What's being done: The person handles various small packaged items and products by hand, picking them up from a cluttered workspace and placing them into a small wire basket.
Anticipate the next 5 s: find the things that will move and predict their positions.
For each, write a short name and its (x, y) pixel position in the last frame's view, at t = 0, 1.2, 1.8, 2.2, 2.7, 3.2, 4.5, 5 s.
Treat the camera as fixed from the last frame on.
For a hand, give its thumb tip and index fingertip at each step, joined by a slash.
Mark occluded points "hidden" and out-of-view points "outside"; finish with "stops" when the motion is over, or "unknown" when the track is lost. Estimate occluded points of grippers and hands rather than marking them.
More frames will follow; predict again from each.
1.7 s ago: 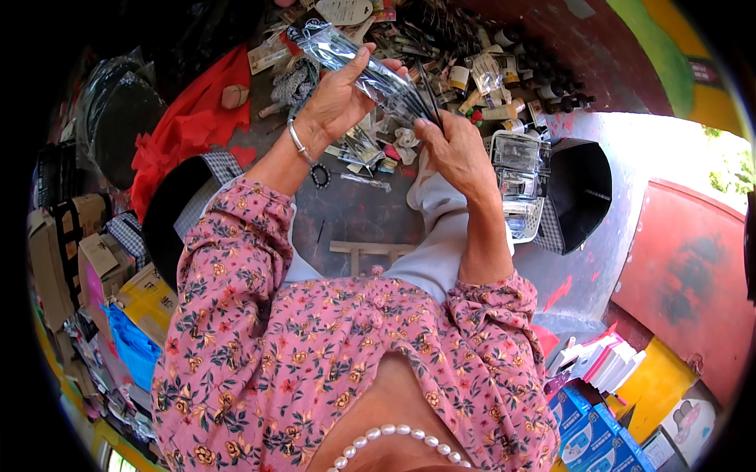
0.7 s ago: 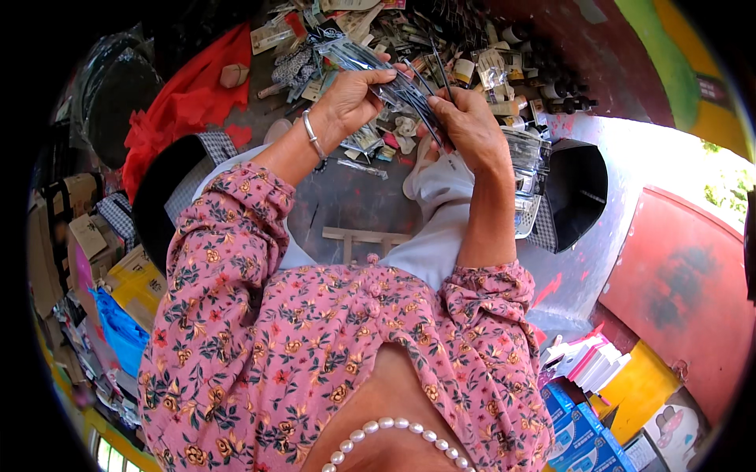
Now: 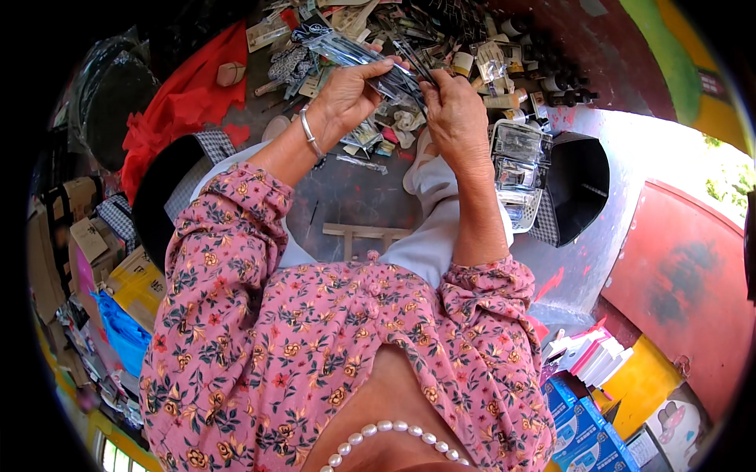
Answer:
clear pack of thin black sticks: (364, 63) (366, 70) (351, 46) (354, 51) (355, 57) (357, 54) (349, 46) (352, 47)
small bunch of thin black sticks: (417, 64) (443, 76) (461, 66) (435, 79) (443, 80) (523, 68) (414, 89) (411, 83)
left hand: (387, 60)/(385, 50) (387, 71)/(384, 60) (374, 51)/(364, 36) (382, 57)/(374, 40) (379, 56)/(376, 46) (384, 53)/(383, 43) (349, 28)/(366, 31) (348, 27)/(369, 28)
right hand: (425, 83)/(430, 79) (446, 92)/(442, 101) (460, 88)/(452, 83) (444, 99)/(438, 87) (473, 71)/(463, 75) (491, 64)/(465, 52) (434, 102)/(436, 107) (428, 96)/(437, 99)

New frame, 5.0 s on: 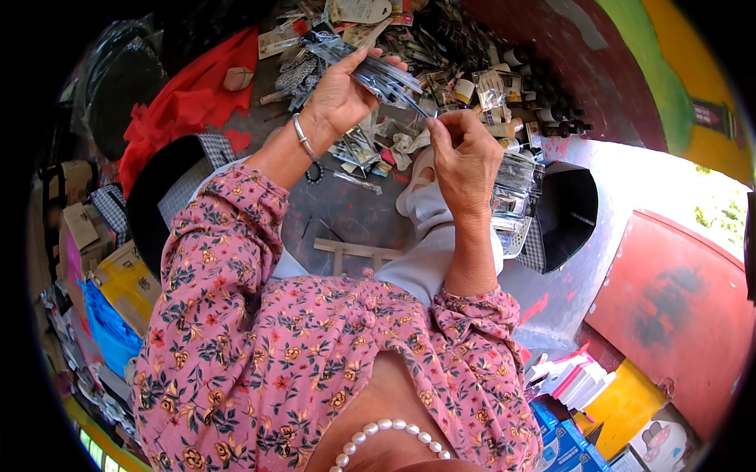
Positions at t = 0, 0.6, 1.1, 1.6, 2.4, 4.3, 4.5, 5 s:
clear pack of thin black sticks: (364, 67) (380, 64) (379, 98) (342, 101) (273, 111) (338, 60) (350, 59) (368, 64)
single thin black stick: (331, 230) (331, 230) (331, 230) (331, 230) hidden (378, 64) (388, 62) hidden
left hand: (363, 47)/(382, 50) (403, 78)/(420, 75) (371, 59)/(392, 43) (345, 37)/(353, 38) (275, 82)/(294, 74) (332, 38)/(356, 38) (339, 38)/(363, 38) (355, 46)/(380, 44)
right hand: (434, 123)/(441, 127) (400, 87)/(433, 52) (438, 78)/(442, 47) (357, 170)/(355, 167) (325, 235)/(326, 235) (490, 92)/(477, 79) (456, 89)/(448, 78) (389, 77)/(407, 50)

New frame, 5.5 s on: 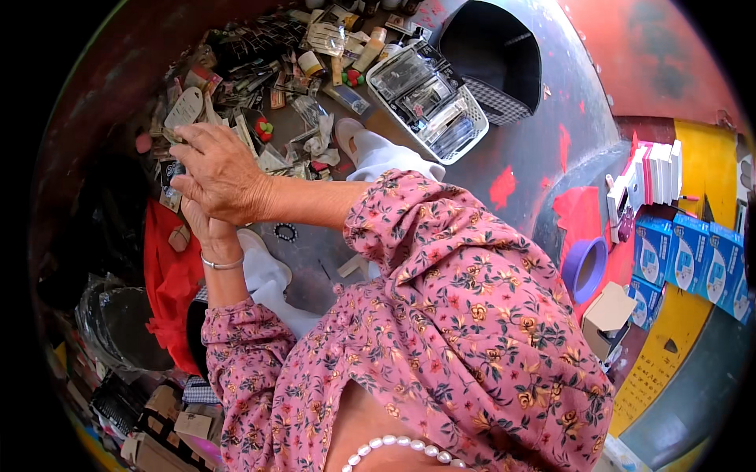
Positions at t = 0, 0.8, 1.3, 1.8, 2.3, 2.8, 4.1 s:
clear pack of thin black sticks: (172, 183) (179, 176) (207, 155) (208, 162) (204, 163) (194, 186) (199, 162)
left hand: (187, 175)/(196, 148) (203, 169)/(185, 133) (185, 157)/(198, 138) (214, 153)/(217, 140) (199, 154)/(203, 142) (188, 173)/(193, 158) (158, 178)/(186, 149)
right hand: (179, 187)/(177, 148) (212, 165)/(221, 162) (220, 103)/(228, 119) (224, 117)/(231, 128) (227, 153)/(235, 146) (221, 177)/(233, 173) (220, 180)/(225, 188)

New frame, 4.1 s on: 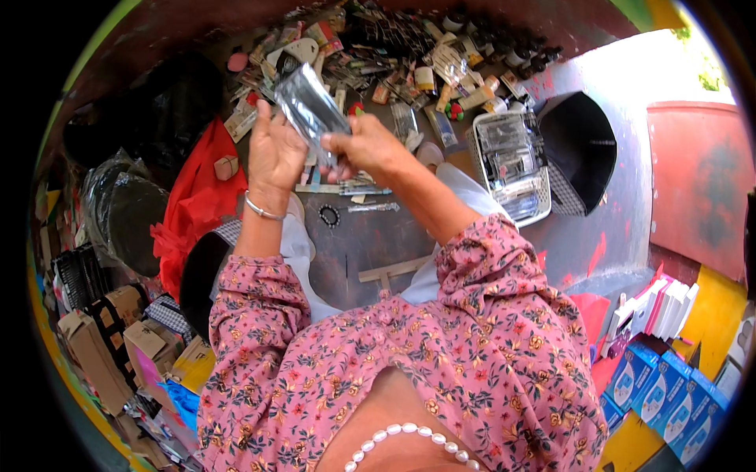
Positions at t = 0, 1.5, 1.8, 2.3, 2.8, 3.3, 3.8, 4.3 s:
clear pack of thin black sticks: (312, 111) (369, 109) (374, 113) (387, 105) (364, 107) (381, 99) (343, 117) (341, 121)
left hand: (263, 101)/(302, 92) (329, 121)/(376, 135) (337, 120)/(378, 135) (343, 121)/(381, 136) (303, 126)/(337, 111) (333, 110)/(354, 114) (322, 117)/(336, 111) (314, 125)/(346, 121)
right hand: (324, 140)/(321, 149) (378, 88)/(370, 84) (386, 85)/(382, 81) (387, 72)/(364, 73) (343, 100)/(337, 93) (386, 65)/(371, 66) (376, 72)/(363, 54) (371, 97)/(355, 76)

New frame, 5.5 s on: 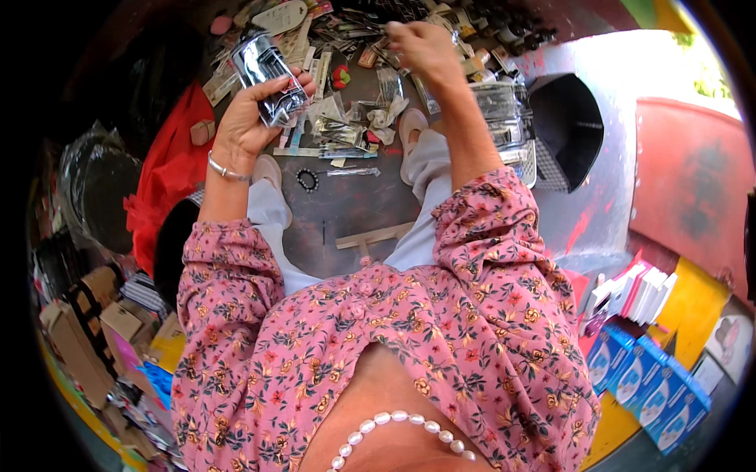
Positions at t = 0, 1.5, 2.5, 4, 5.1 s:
clear pack of thin black sticks: (268, 79) (269, 111) (272, 106) (278, 87) (496, 60)
small clear packet of metal picks: (390, 84) (390, 84) (384, 69) (393, 61) (393, 61)
left hand: (283, 79)/(297, 73) (259, 128)/(266, 113) (270, 128)/(271, 113) (286, 116)/(284, 111) (356, 114)/(356, 108)
right hand: (390, 29)/(396, 41) (361, 142)/(356, 135) (396, 93)/(393, 89) (296, 118)/(310, 134) (417, 28)/(412, 28)

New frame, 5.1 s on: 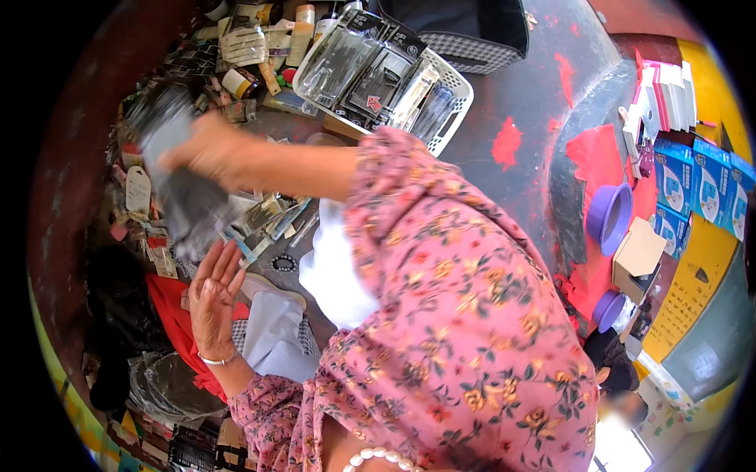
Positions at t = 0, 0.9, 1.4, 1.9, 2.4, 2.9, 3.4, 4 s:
clear pack of thin black sticks: (183, 171) (380, 88) (362, 64) (211, 180) stops
clear pack of metal tools with black header: (262, 212) (262, 212) (262, 212) (262, 212) (271, 219) (189, 265) (188, 308) (192, 310)
left hand: (212, 277)/(219, 246) (210, 261)/(216, 246) (202, 264)/(208, 245) (161, 301)/(171, 306) (180, 314)/(184, 297) (166, 304)/(170, 287) (168, 308)/(167, 291) (172, 312)/(173, 293)
right hand: (165, 167)/(171, 157) (381, 78)/(390, 87) (388, 63)/(400, 84) (228, 186)/(240, 170) (283, 220)/(274, 202) (177, 265)/(191, 252) (262, 177)/(259, 175) (279, 189)/(279, 185)

